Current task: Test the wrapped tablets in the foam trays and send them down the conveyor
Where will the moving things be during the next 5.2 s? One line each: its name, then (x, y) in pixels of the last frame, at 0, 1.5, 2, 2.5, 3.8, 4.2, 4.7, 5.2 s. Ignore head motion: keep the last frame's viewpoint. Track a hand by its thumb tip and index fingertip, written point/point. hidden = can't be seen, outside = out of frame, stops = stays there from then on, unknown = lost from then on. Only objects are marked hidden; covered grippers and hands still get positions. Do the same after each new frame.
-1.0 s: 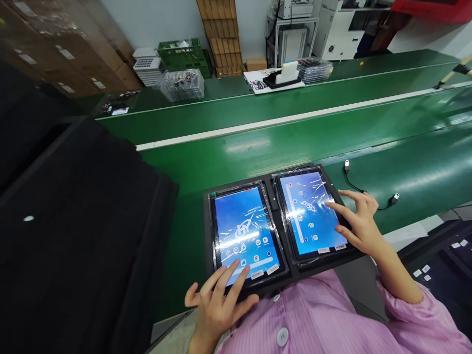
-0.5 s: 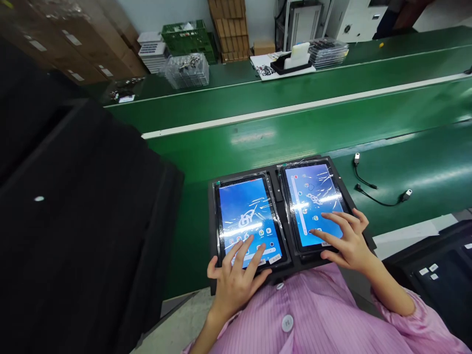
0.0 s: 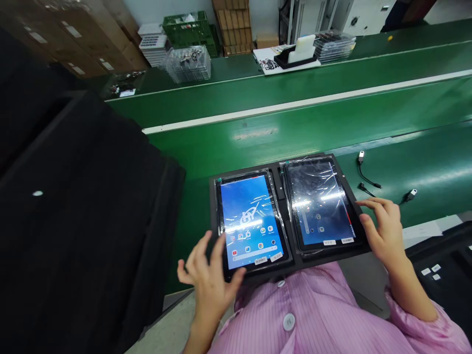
plastic-wrapped tablet: (249, 220) (238, 223) (239, 170) (239, 135) (297, 118) stops
plastic-wrapped tablet: (319, 203) (301, 188) (293, 151) (288, 128) (363, 106) stops
plastic-wrapped tablet: hidden (250, 225) (250, 225) (250, 225) (242, 221) (239, 202) stops
plastic-wrapped tablet: hidden (323, 203) (323, 203) (323, 203) (323, 203) (323, 203) (323, 203) (313, 192)
short black adapter cable: (364, 175) (364, 175) (364, 175) (364, 175) (364, 175) (367, 170) (366, 172) (324, 126)
short black adapter cable: (391, 202) (391, 202) (391, 202) (391, 202) (391, 202) (422, 197) (425, 195) (359, 117)
left hand: (242, 264)/(227, 235) (209, 205)/(227, 208) unknown
right hand: (360, 215)/(352, 205) (330, 169)/(314, 172) unknown

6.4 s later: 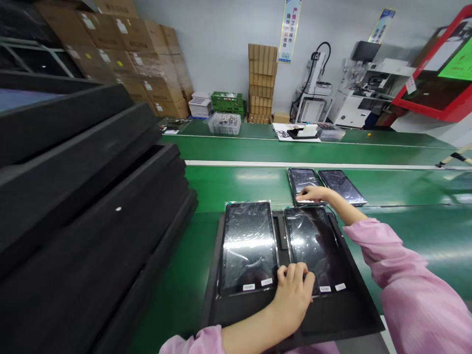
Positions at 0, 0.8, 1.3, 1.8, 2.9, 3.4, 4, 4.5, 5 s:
plastic-wrapped tablet: (315, 249) (308, 267) (308, 267) (308, 267) (316, 250) stops
short black adapter cable: (308, 197) (240, 200) (243, 200) (242, 199) (252, 200) stops
left hand: (308, 295)/(308, 280) (233, 288)/(220, 254) (231, 287)/(217, 255) (231, 287)/(217, 254) (277, 218)/(271, 210) (273, 215)/(273, 210) (240, 265)/(242, 237) (242, 260)/(242, 233) (226, 260)/(227, 235)
right hand: (292, 201)/(303, 198) (232, 197)/(237, 200) (233, 199)/(237, 200) (233, 200)/(235, 200) (320, 219)/(323, 215) (322, 217)/(324, 211) (324, 265)/(316, 257) (326, 248)/(315, 240) (321, 256)/(311, 237)

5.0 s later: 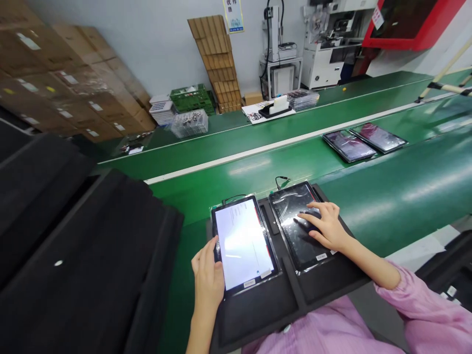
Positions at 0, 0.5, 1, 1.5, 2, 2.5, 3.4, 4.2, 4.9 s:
left hand: (218, 264)/(217, 239) (214, 265)/(217, 241) (213, 264)/(219, 245) (213, 265)/(219, 244) (216, 259)/(214, 240) (218, 260)/(216, 239) (221, 261)/(220, 240) (233, 257)/(226, 234) (232, 256)/(221, 234)
right hand: (309, 231)/(298, 215) (341, 225)/(319, 210) (345, 233)/(324, 217) (326, 233)/(310, 217) (294, 250)/(285, 225) (312, 238)/(302, 216) (296, 243)/(287, 223) (301, 231)/(295, 208) (305, 226)/(302, 209)

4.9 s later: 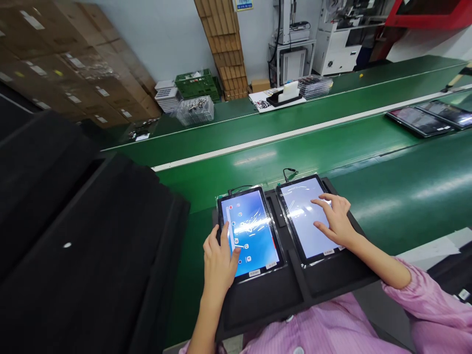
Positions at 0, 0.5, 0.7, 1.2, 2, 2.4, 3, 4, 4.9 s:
left hand: (238, 246)/(227, 223) (238, 245)/(231, 224) (238, 245)/(228, 223) (237, 245)/(225, 224) (236, 243)/(226, 223) (230, 241)/(222, 223) (259, 208)/(255, 187) (246, 243)/(248, 229) (227, 241)/(220, 219)
right hand: (313, 220)/(311, 202) (327, 215)/(322, 199) (330, 214)/(325, 194) (332, 213)/(320, 196) (334, 202)/(322, 186) (319, 187)/(313, 178) (323, 189)/(322, 174) (328, 191)/(326, 176) (326, 209)/(313, 200)

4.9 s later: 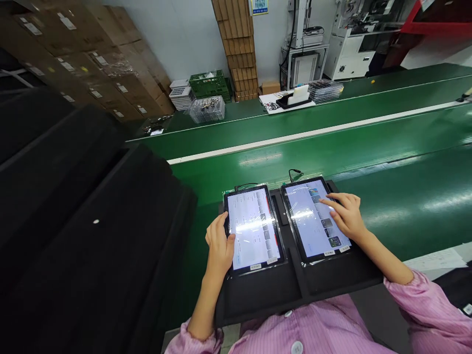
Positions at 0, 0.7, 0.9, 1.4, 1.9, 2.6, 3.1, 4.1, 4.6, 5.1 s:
left hand: (232, 233)/(226, 213) (235, 227)/(219, 210) (232, 226)/(218, 210) (231, 226)/(219, 210) (232, 225)/(221, 211) (231, 224)/(222, 211) (232, 225)/(224, 212) (238, 229)/(221, 210) (241, 235)/(227, 213) (242, 233)/(232, 213)
right hand: (329, 210)/(317, 201) (310, 232)/(300, 219) (317, 227)/(308, 210) (334, 211)/(326, 199) (313, 222)/(303, 208) (310, 227)/(301, 213) (322, 218)/(314, 202) (330, 210)/(323, 199) stops

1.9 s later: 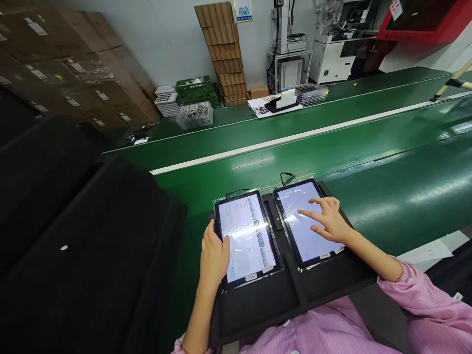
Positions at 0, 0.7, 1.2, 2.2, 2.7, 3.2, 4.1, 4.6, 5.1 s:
short black adapter cable: (285, 176) (285, 176) (285, 176) (285, 176) (285, 176) (285, 176) (285, 176) (283, 177) (287, 163)
left hand: (224, 234)/(212, 221) (223, 234)/(213, 220) (224, 235)/(215, 221) (230, 239)/(211, 220) (233, 245)/(218, 223) (235, 243)/(223, 223) (232, 241)/(217, 222) (232, 239)/(218, 221) (218, 227)/(213, 216)
right hand: (307, 225)/(297, 212) (304, 231)/(294, 217) (315, 220)/(306, 205) (323, 213)/(315, 202) (321, 212)/(314, 201) (321, 212)/(315, 202) (324, 204)/(317, 193) (275, 173)/(279, 176) (278, 160)/(278, 162)

